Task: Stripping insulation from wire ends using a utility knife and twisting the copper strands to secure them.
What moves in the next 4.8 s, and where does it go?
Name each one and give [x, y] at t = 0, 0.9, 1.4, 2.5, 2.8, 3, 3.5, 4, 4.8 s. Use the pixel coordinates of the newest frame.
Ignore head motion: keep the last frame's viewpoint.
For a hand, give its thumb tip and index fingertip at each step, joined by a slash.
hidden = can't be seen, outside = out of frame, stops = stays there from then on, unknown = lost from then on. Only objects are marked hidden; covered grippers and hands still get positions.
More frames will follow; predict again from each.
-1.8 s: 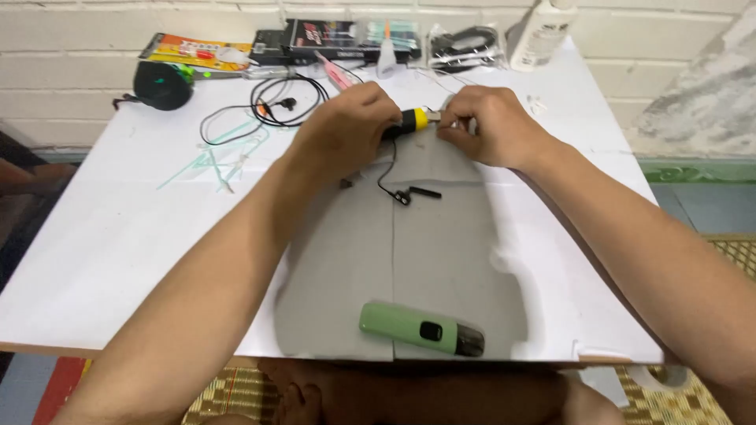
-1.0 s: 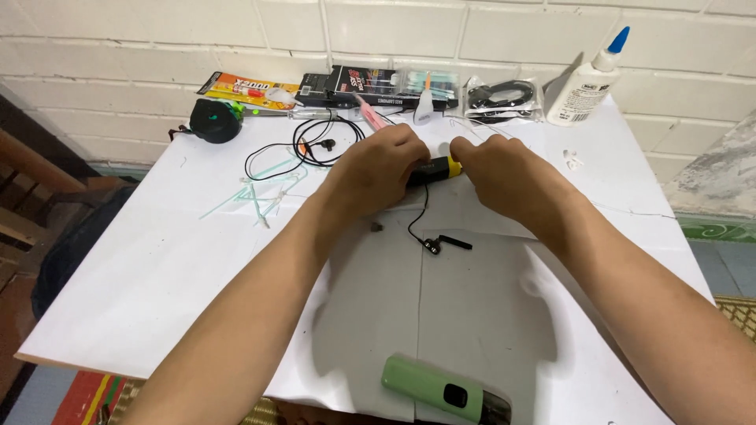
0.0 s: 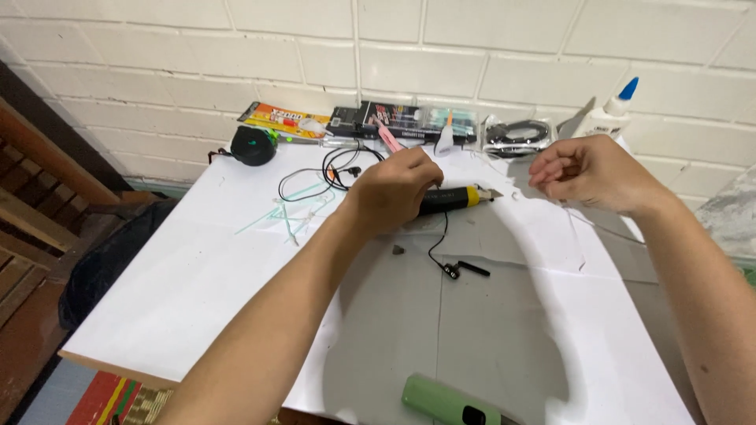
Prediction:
pink clipper tool: [389, 138] [393, 137] [395, 134] hidden hidden hidden hidden [428, 139] [426, 142]
thin white wire: [591, 222] [612, 228] [612, 229] [659, 240] [675, 241] [677, 242] [474, 166] stops
left hand: [427, 174]/[432, 181] [444, 162]/[452, 169] [448, 166]/[450, 175] [468, 152]/[467, 152] [472, 156]/[475, 151] [469, 156]/[468, 153] [465, 161]/[472, 157] [465, 169]/[477, 166] [464, 169]/[472, 173]
right hand: [544, 195]/[533, 176] [471, 168]/[478, 154] [467, 172]/[474, 168] [480, 157]/[475, 129] [486, 162]/[482, 127] [484, 165]/[479, 127] [502, 159]/[499, 109] [489, 168]/[478, 117] [491, 168]/[474, 117]

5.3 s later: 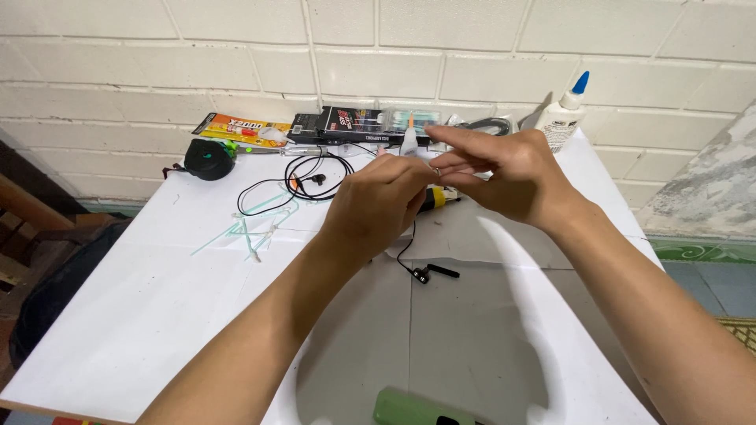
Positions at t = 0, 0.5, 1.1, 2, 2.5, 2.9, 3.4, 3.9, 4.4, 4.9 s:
pink clipper tool: [382, 151] hidden hidden [418, 165] [467, 146] [444, 128] [426, 153] [431, 159] [437, 162] [431, 166]
thin white wire: [438, 172] [441, 176] [442, 178] [519, 197] [529, 206] [487, 169] [564, 204] [587, 210] [581, 204] [578, 208]
left hand: [426, 175]/[431, 181] [426, 176]/[433, 178] [427, 180]/[436, 173] [438, 200]/[450, 165] outside/[441, 413] unknown
right hand: [448, 173]/[428, 124] [452, 176]/[428, 132] [455, 177]/[433, 143] [468, 146]/[465, 144] [493, 130]/[496, 118] [475, 130]/[479, 122] [447, 165]/[444, 158] [452, 186]/[446, 180] [470, 159]/[457, 154] [472, 158]/[463, 152]

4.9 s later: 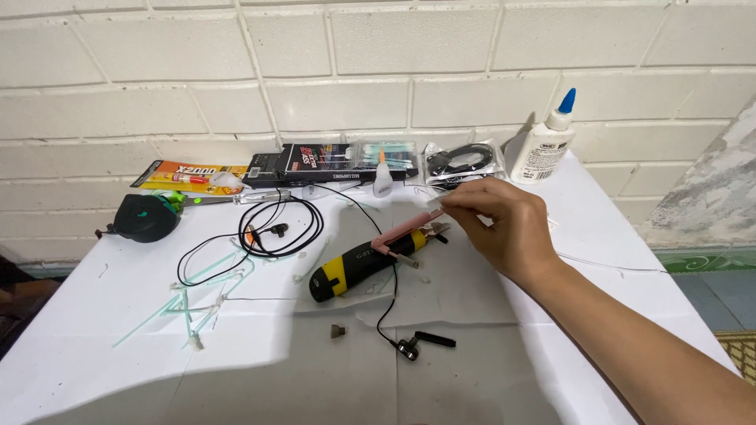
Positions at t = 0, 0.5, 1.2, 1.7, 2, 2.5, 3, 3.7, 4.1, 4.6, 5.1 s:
yellow and black utility knife: [369, 261] [401, 247] [338, 213] [329, 203] [354, 216] [358, 239] [357, 236] [356, 238] [394, 279] [399, 301] [269, 297]
pink clipper tool: [402, 231] [329, 236] stops
thin white wire: [585, 261] [586, 270] [564, 259] [519, 236] [455, 208] [571, 260] [559, 249] [463, 238] [452, 238] [576, 266] [555, 260]
left hand: [454, 363]/[483, 340] [399, 270]/[406, 233] [336, 225]/[361, 199] [370, 234]/[372, 175] [346, 219]/[353, 188] [349, 244]/[356, 229] [345, 241]/[354, 232] [345, 242]/[356, 225] [396, 281]/[411, 256] [466, 318]/[411, 282] [461, 318]/[422, 277]
right hand: [453, 202]/[442, 197] [466, 190]/[467, 181] [432, 244]/[419, 239] [480, 193]/[475, 191] [470, 213]/[465, 204] [422, 288]/[424, 287] [471, 209]/[457, 206] [475, 245]/[474, 240] [456, 245]/[444, 229] [473, 299]/[461, 277] [470, 307]/[459, 286]

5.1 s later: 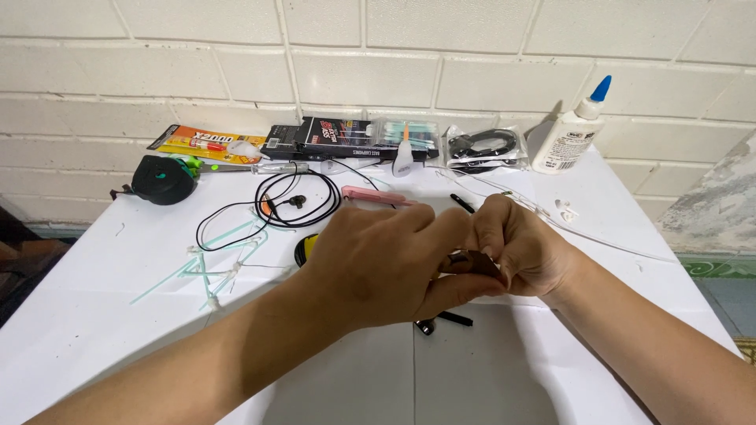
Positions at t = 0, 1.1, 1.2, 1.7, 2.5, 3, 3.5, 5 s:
yellow and black utility knife: [310, 249] [305, 253] [303, 252] [288, 250] [287, 249] [295, 252] [300, 252] [269, 230]
thin white wire: [585, 237] [573, 231] [571, 230] [573, 233] [573, 233] [574, 233] [576, 234] [487, 193]
left hand: [496, 282]/[458, 241] [485, 281]/[454, 248] [484, 279]/[440, 244] [466, 258]/[415, 241] [463, 262]/[419, 233] [463, 268]/[434, 241] [466, 270]/[438, 244] [397, 237]/[369, 214]
right hand: [498, 276]/[490, 255] [500, 287]/[488, 261] [494, 283]/[483, 258] [477, 259]/[465, 252] [464, 260]/[453, 248] [464, 263]/[458, 254] [469, 266]/[461, 257] [497, 197]/[487, 181]

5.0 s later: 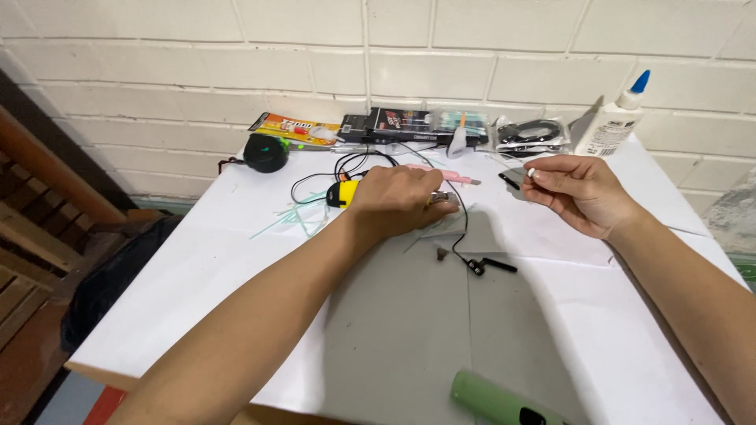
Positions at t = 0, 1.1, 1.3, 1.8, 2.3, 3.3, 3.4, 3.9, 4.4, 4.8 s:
yellow and black utility knife: [347, 194] [365, 188] [363, 195] [361, 201] [361, 202] [361, 199] [360, 199] [372, 205] [420, 201] [420, 200]
green vape device: [510, 405] [510, 405] [510, 405] [510, 405] [510, 405] [510, 405] [510, 405] [510, 405] [555, 378] [595, 354]
thin white wire: [532, 174] [615, 210] [616, 208] [614, 209] [617, 210] [615, 210] [617, 210] [629, 214] [653, 221] [654, 220]
left hand: [452, 205]/[429, 185] [481, 198]/[443, 174] [483, 198]/[442, 180] [483, 201]/[443, 184] [482, 209]/[450, 192] [480, 204]/[446, 189] [479, 204]/[446, 189] [489, 222]/[462, 191] [516, 390]/[515, 395] [538, 356]/[562, 371]
right hand: [541, 175]/[532, 162] [484, 189]/[473, 179] [483, 199]/[472, 187] [484, 205]/[474, 191] [485, 207]/[472, 196] [486, 206]/[477, 200] [485, 207]/[476, 200] [483, 205]/[475, 201] [492, 190]/[484, 188] [490, 190]/[483, 190]

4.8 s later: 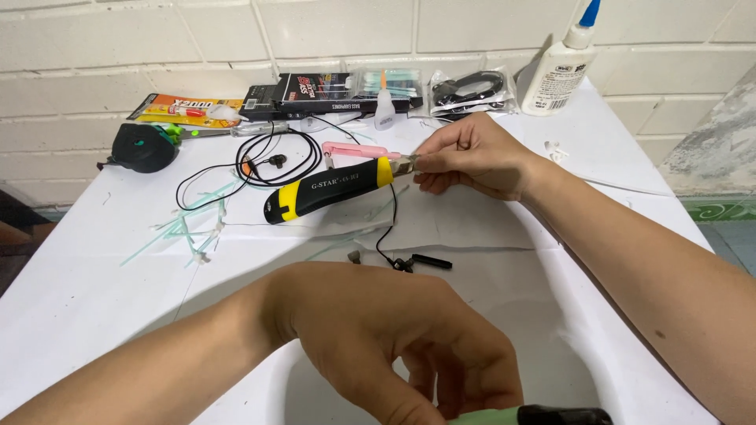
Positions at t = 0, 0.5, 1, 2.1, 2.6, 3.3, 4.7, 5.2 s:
yellow and black utility knife: [337, 185] [334, 188] [331, 185] [277, 188] stops
green vape device: [520, 417] [493, 414] hidden outside stops
thin white wire: [608, 183] [599, 182] [602, 182] [613, 189] [617, 191] [625, 192] stops
left hand: outside/[488, 423] outside/[497, 415] [454, 421]/[454, 419] [412, 158]/[400, 130] [410, 169]/[401, 141] [412, 168]/[406, 128] [415, 167]/[416, 125] [414, 167]/[412, 125]
right hand: [419, 164]/[412, 164] [417, 164]/[411, 165] [417, 159]/[409, 162] [440, 163]/[431, 152] [438, 171]/[427, 161] stops

